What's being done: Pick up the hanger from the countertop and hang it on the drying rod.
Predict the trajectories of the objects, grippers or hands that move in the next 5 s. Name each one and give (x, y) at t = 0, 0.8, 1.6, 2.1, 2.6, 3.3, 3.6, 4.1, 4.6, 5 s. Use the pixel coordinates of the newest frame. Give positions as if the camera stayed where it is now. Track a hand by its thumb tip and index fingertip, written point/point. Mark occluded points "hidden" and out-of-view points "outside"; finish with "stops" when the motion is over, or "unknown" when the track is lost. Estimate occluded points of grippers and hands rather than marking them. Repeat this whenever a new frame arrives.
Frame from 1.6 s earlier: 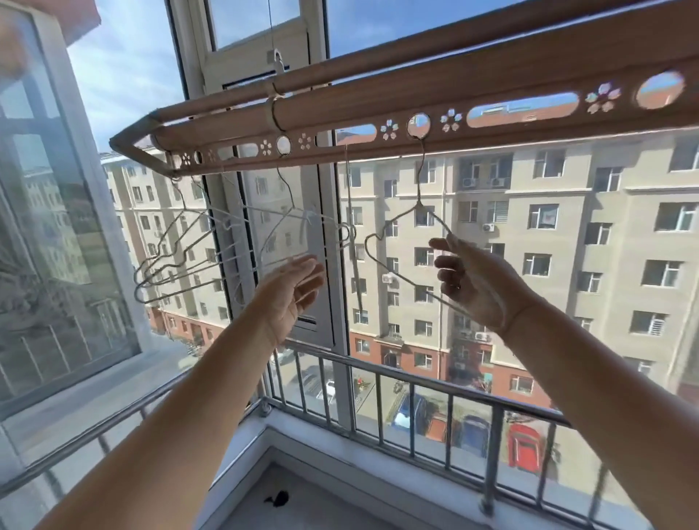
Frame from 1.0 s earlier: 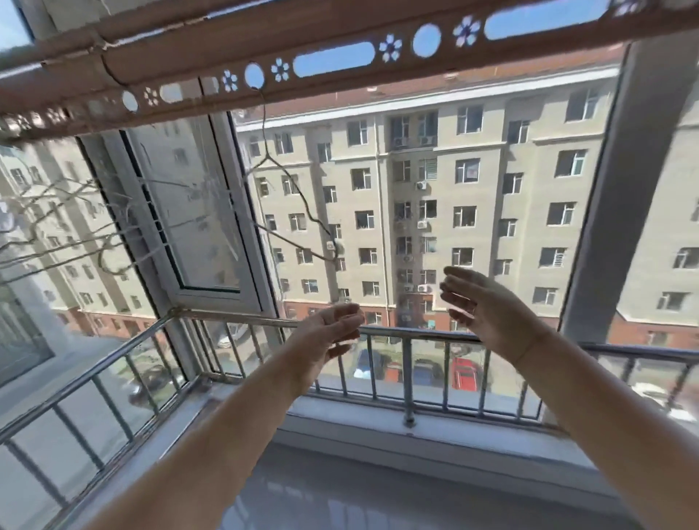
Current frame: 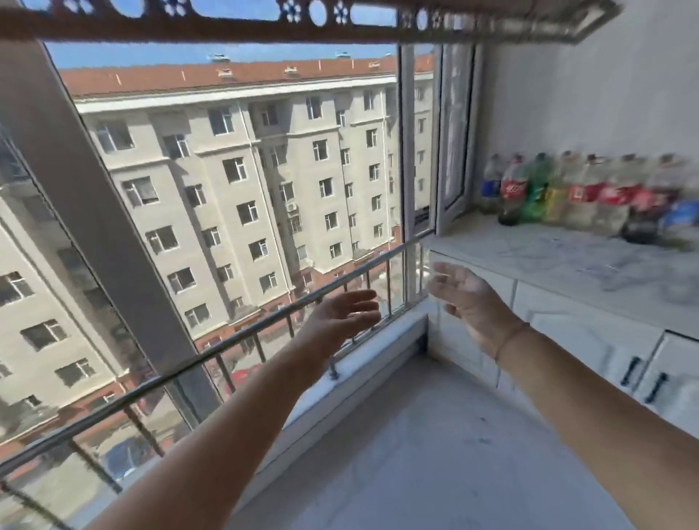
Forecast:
pink wire hanger: hidden hidden hidden hidden (675, 274) (677, 247) (673, 230) (654, 215) (618, 231) (568, 228)
lilac wire hanger: hidden hidden hidden hidden outside outside outside outside (675, 234) (630, 231)
left hand: (381, 321)/(378, 298) (603, 260)/(607, 249) (687, 251)/(685, 245) (684, 262)/(681, 260) (694, 278)/(687, 279) (683, 242)/(689, 239) (672, 220)/(680, 215) (657, 202)/(665, 197) (623, 213)/(630, 212) (565, 229)/(574, 228)
right hand: (426, 281)/(428, 264) (679, 261)/(693, 250) outside outside outside outside outside outside (666, 215)/(663, 213) (613, 217)/(612, 215)

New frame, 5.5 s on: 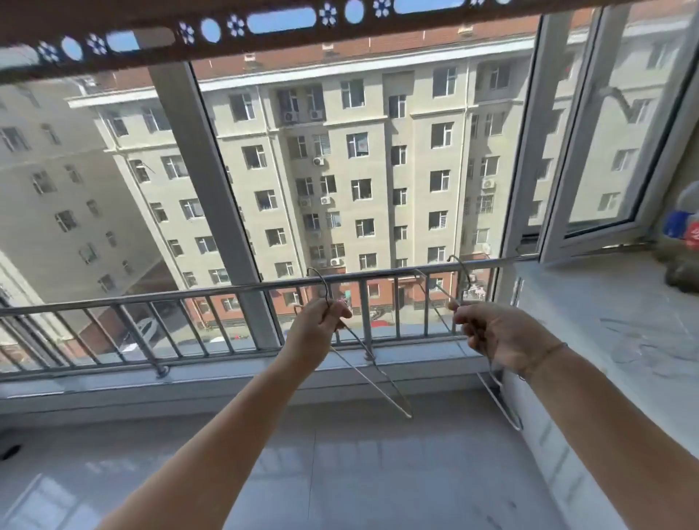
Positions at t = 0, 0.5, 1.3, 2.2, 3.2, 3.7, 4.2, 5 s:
pink wire hanger: (352, 355) (123, 397) outside outside outside outside outside outside
lilac wire hanger: (470, 344) (232, 352) (7, 273) outside outside outside outside outside
left hand: (341, 304)/(351, 316) (122, 329)/(141, 327) outside outside outside outside outside outside
right hand: (455, 312)/(446, 308) (216, 322)/(208, 319) outside outside outside outside outside (12, 272)/(51, 262)

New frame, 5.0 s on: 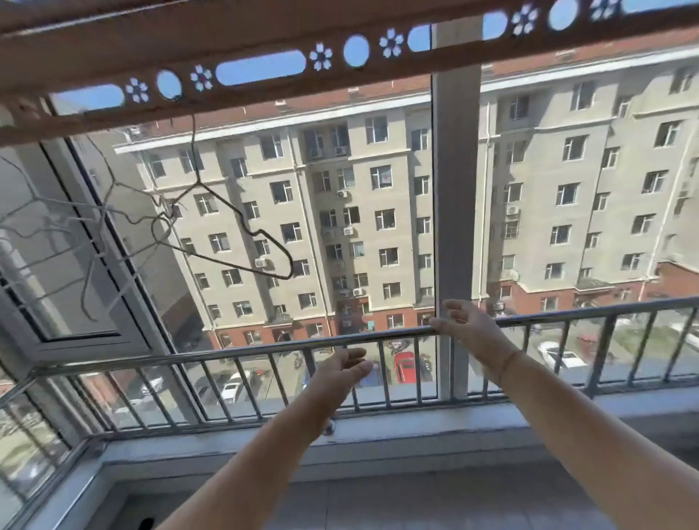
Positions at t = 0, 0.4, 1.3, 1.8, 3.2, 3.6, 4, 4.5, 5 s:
left hand: (370, 362)/(367, 352) (635, 412)/(619, 394) outside outside outside unknown
right hand: (428, 320)/(440, 303) outside outside unknown

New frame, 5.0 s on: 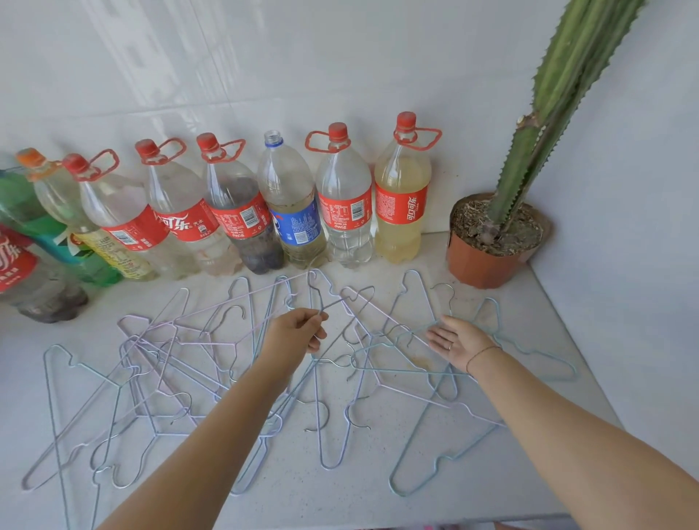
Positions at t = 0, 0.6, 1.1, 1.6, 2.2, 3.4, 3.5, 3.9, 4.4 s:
pale blue wire hanger: (311, 355) (309, 350) (283, 376) outside hidden hidden hidden hidden hidden
pale green wire hanger: (410, 358) (426, 334) (399, 373) (374, 438) outside hidden hidden hidden hidden
left hand: (315, 317)/(327, 318) (319, 304)/(327, 307) (283, 323)/(294, 327) outside unknown
right hand: (438, 316)/(432, 325) (432, 300)/(431, 301) (403, 310)/(387, 311) (345, 427)/(350, 452) unknown

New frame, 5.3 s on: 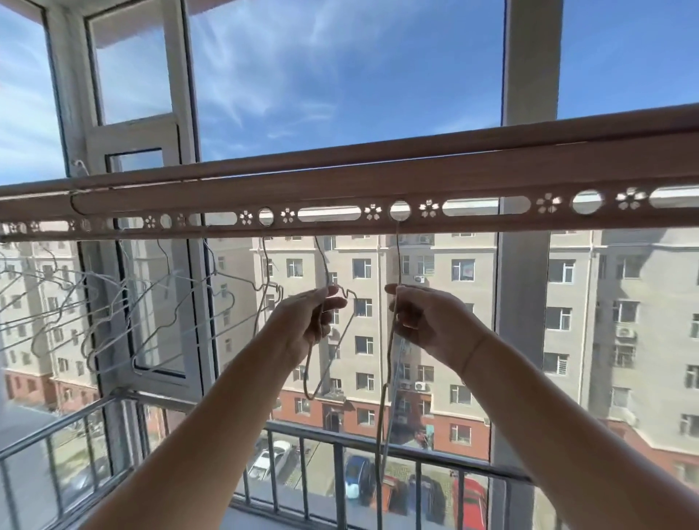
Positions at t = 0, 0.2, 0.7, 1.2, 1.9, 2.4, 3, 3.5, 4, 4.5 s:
pale blue wire hanger: (325, 330) (307, 326) (335, 330) stops
pale green wire hanger: (388, 372) (387, 360) (392, 339) stops
left hand: (327, 292)/(342, 294) (304, 305)/(324, 310) (392, 462)/(391, 453) outside unknown
right hand: (394, 292)/(384, 288) (408, 303)/(397, 302) (469, 436)/(471, 409) outside unknown

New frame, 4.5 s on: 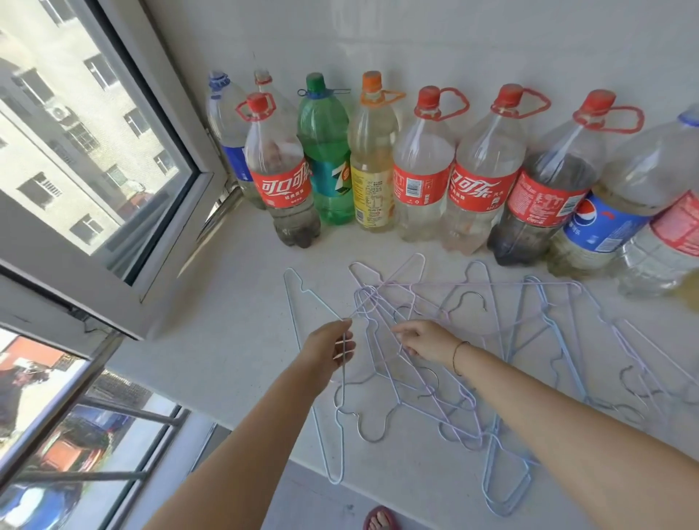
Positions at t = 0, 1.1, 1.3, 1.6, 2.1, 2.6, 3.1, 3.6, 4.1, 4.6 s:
mint wire hanger: (321, 361) (238, 383) (204, 394) (191, 470) outside hidden hidden hidden hidden hidden
grayish white wire hanger: (377, 348) (343, 338) (359, 350) (373, 402) (358, 524) outside hidden hidden hidden hidden
left hand: (351, 324)/(352, 328) (223, 308)/(234, 309) (189, 312)/(200, 309) (132, 394)/(152, 383) unknown
right hand: (400, 335)/(392, 331) (364, 293)/(387, 341) (360, 295)/(378, 348) (397, 343)/(381, 354) (369, 522)/(353, 524) unknown

